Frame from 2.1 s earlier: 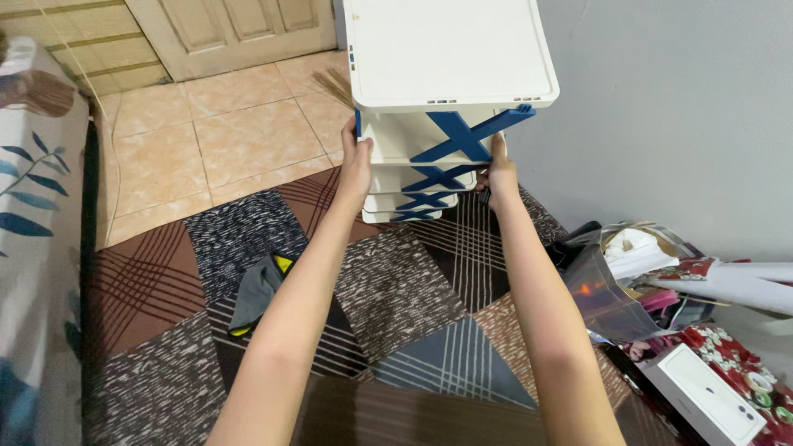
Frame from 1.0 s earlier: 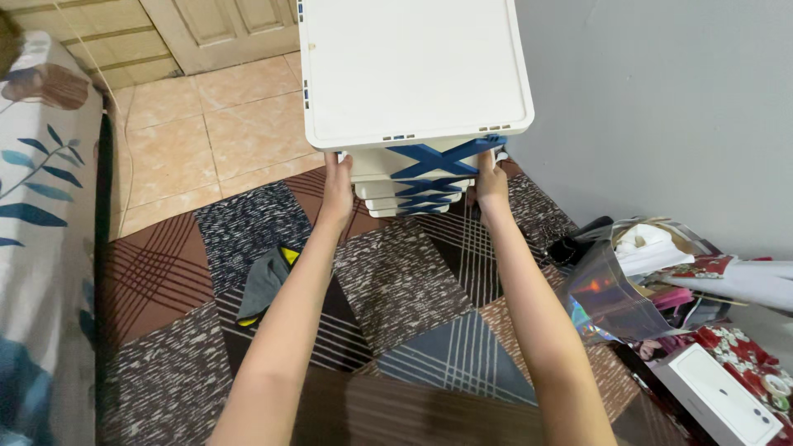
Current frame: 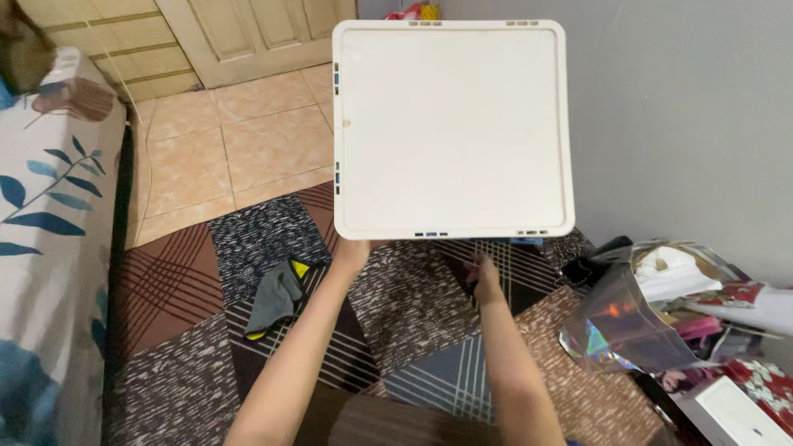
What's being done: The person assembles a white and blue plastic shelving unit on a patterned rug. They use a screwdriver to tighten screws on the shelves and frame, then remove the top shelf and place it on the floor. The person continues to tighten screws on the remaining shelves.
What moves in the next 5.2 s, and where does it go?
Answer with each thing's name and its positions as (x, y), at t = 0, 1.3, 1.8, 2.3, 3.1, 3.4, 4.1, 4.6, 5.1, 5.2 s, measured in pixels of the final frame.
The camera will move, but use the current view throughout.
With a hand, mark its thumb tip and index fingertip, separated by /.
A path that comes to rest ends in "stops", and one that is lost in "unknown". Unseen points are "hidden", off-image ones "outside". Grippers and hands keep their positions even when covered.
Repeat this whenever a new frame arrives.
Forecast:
white and blue plastic shelving unit: (449, 186) (478, 232) (473, 212) (462, 222) (471, 211) (476, 212) (478, 208) (482, 212) stops
white plastic shelf tray: (452, 129) (499, 121) (506, 103) (493, 100) (494, 93) (495, 90) (496, 87) (493, 86) (499, 82) (500, 84)
black-handled screwdriver: (472, 285) (482, 270) (754, 96) (505, 133) (537, 206) (539, 204) (537, 201) (532, 196) (529, 187) (534, 186)
left hand: (366, 213)/(369, 199) (397, 204)/(397, 187) (406, 188)/(398, 162) (369, 175)/(395, 168) (431, 140)/(452, 132) (423, 137)/(469, 123) (424, 136)/(460, 118) (425, 132)/(489, 132) (448, 130)/(493, 145) (449, 129)/(494, 148)
right hand: (483, 243)/(476, 242) (499, 232)/(483, 240) (718, 124)/(720, 99) (519, 143)/(506, 123) (528, 212)/(535, 191) (531, 209)/(542, 199) (529, 208)/(540, 199) (525, 203)/(533, 188) (520, 195)/(531, 184) (520, 192)/(532, 181)

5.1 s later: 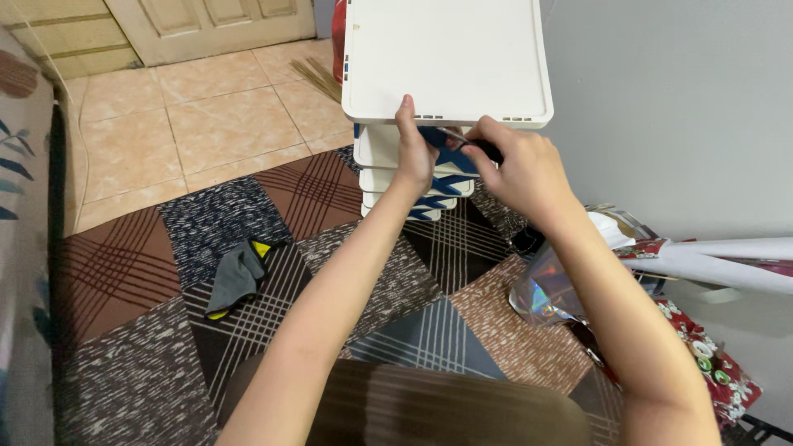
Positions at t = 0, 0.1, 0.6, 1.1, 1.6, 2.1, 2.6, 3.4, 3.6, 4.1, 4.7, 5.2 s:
white and blue plastic shelving unit: (439, 167) (439, 168) (437, 163) (433, 157) (438, 154) (438, 155) (440, 154) (423, 158) (429, 156) (426, 157) (423, 149) (372, 149)
white plastic shelf tray: (446, 52) (447, 53) (442, 45) (430, 37) (455, 26) (448, 31) (450, 26) (452, 46) (460, 46) (447, 42) (446, 54) (412, 42)
black-handled screwdriver: (476, 144) (479, 142) (450, 121) (435, 110) (588, 42) (572, 47) (582, 39) (549, 135) (551, 154) (461, 224) (433, 217) (432, 215)
left hand: (404, 99)/(445, 114) (405, 98)/(446, 116) (408, 102)/(445, 128) (402, 94)/(441, 127) (461, 114)/(461, 130) (454, 113)/(451, 123) (456, 110)/(455, 120) (378, 124)/(347, 90) (384, 126)/(356, 96) (372, 130)/(356, 109) (360, 123)/(357, 103) (395, 170)/(322, 172)
right hand: (468, 151)/(477, 142) (468, 147)/(478, 138) (458, 142)/(472, 121) (457, 132)/(467, 96) (550, 38)/(564, 54) (540, 46)/(547, 54) (548, 44)/(560, 59) (509, 133)/(529, 128) (529, 144)/(537, 146) (465, 193)/(464, 201) (443, 199)/(436, 197) (428, 189)/(418, 193)

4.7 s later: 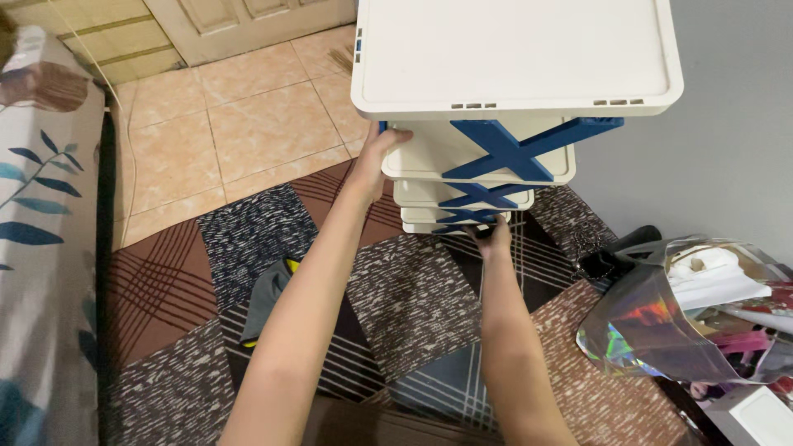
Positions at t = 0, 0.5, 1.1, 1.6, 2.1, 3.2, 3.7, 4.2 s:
white and blue plastic shelving unit: (477, 161) (416, 163) (431, 187) (484, 277) (513, 285) (503, 260) (506, 253) (515, 250)
white plastic shelf tray: (514, 43) (472, 31) (442, 22) (515, 85) (539, 27) outside stops
black-handled screwdriver: (483, 232) (482, 231) (533, 205) (676, 137) (689, 165) (683, 134) (640, 124) (658, 119)
left hand: (404, 136)/(400, 109) (448, 204)/(356, 199) (474, 212)/(362, 210) (592, 173)/(583, 56) (662, 160)/(631, 94) (668, 152)/(633, 75) (658, 142)/(623, 66) (658, 141)/(618, 68)
right hand: (496, 212)/(487, 208) (479, 201)/(467, 204) (526, 200)/(535, 205) (674, 151)/(688, 124) (678, 185)/(698, 147) (676, 155)/(692, 115) (627, 156)/(644, 119) (649, 148)/(670, 112)

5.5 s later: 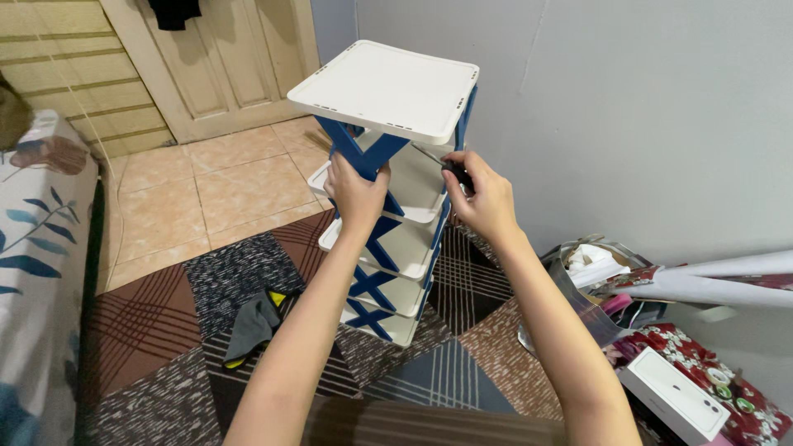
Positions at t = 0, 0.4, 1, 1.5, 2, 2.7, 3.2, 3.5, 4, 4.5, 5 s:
white and blue plastic shelving unit: (390, 217) (385, 215) (385, 211) (384, 210) (379, 212) (379, 214) (374, 211) (375, 213) (381, 211) (382, 215) (388, 215)
white plastic shelf tray: (387, 89) (383, 85) (383, 81) (378, 77) (378, 84) (379, 84) (379, 85) (380, 86) (382, 85) (371, 86) (386, 81)
black-handled screwdriver: (454, 170) (452, 162) (452, 137) (452, 117) (471, 130) (457, 131) (479, 133) (507, 122) (538, 98) (475, 129) (492, 95)
right hand: (447, 173)/(452, 160) (445, 165)/(451, 154) (439, 141)/(427, 120) (450, 125)/(441, 113) (456, 135)/(435, 108) (443, 136)/(439, 124) (481, 135)/(496, 117) (490, 126)/(519, 135) (519, 110)/(517, 105) (473, 137)/(464, 146) (451, 105)/(474, 109)

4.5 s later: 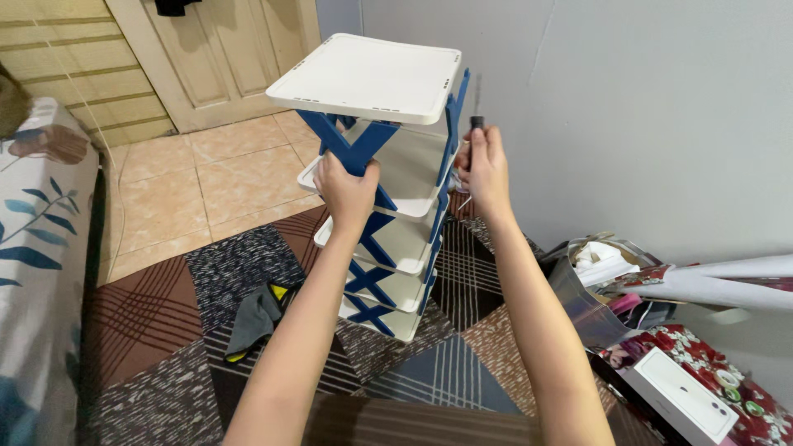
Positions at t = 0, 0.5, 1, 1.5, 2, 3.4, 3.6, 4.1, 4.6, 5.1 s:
white plastic shelf tray: (369, 76) (385, 71) (380, 73) (383, 76) (379, 77) (373, 70) (328, 68) (311, 6) (450, 42) (594, 79)
black-handled screwdriver: (477, 121) (495, 86) (486, 89) (431, 86) (350, 127) (350, 111) (327, 99) (350, 17) (520, 49) (729, 99)
left hand: (374, 163)/(343, 132) (381, 165)/(353, 140) (383, 163)/(354, 139) (384, 164)/(361, 152) (385, 156)/(361, 151) (302, 96)/(310, 82) (307, 93)/(314, 80) (259, 10)/(264, 4) unknown
right hand: (475, 130)/(466, 139) (453, 96)/(477, 100) (452, 92)/(471, 101) (443, 104)/(451, 95) (368, 135)/(364, 114) (365, 111)/(372, 105) (362, 92)/(368, 83) (389, 33)/(394, 6) (511, 38)/(509, 48) (661, 88)/(691, 100)

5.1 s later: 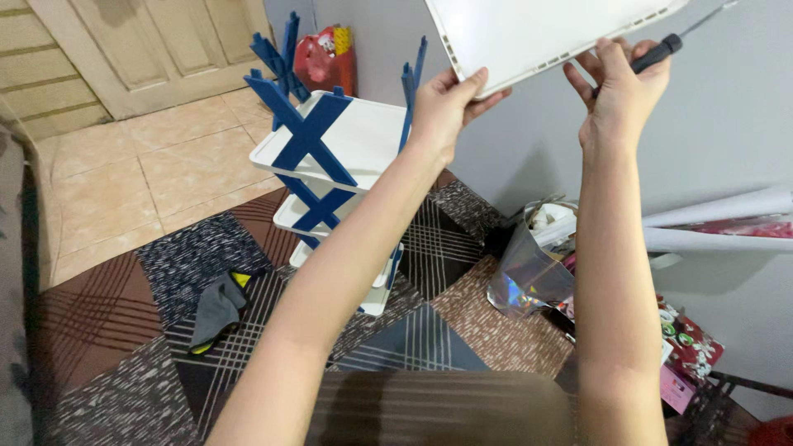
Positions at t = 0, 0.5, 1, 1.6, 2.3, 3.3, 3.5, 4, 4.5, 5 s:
white and blue plastic shelving unit: (335, 186) (335, 186) (335, 186) (302, 172) (300, 182) (304, 178) (296, 183) (298, 183) (298, 186) (304, 186)
white plastic shelf tray: (539, 31) (504, 167) (454, 206) (433, 220) (419, 253) stops
black-handled screwdriver: (667, 47) (574, 161) (500, 204) (482, 244) (427, 259) (420, 263) hidden hidden hidden hidden
left hand: (482, 74)/(487, 74) (461, 228)/(467, 232) (358, 273)/(306, 286) (288, 231)/(261, 216) (304, 242)/(275, 237) (303, 234)/(280, 223) (243, 211)/(219, 217) (226, 153)/(231, 141) (218, 158)/(228, 145) (203, 172)/(208, 161)
right hand: (606, 41)/(634, 53) (551, 176)/(570, 171) (487, 214)/(499, 213) (471, 239)/(481, 240) (422, 263)/(434, 254) (400, 157)/(405, 152) (358, 141)/(376, 128) (349, 142)/(361, 128) (353, 154)/(367, 141) (378, 151)/(379, 151)

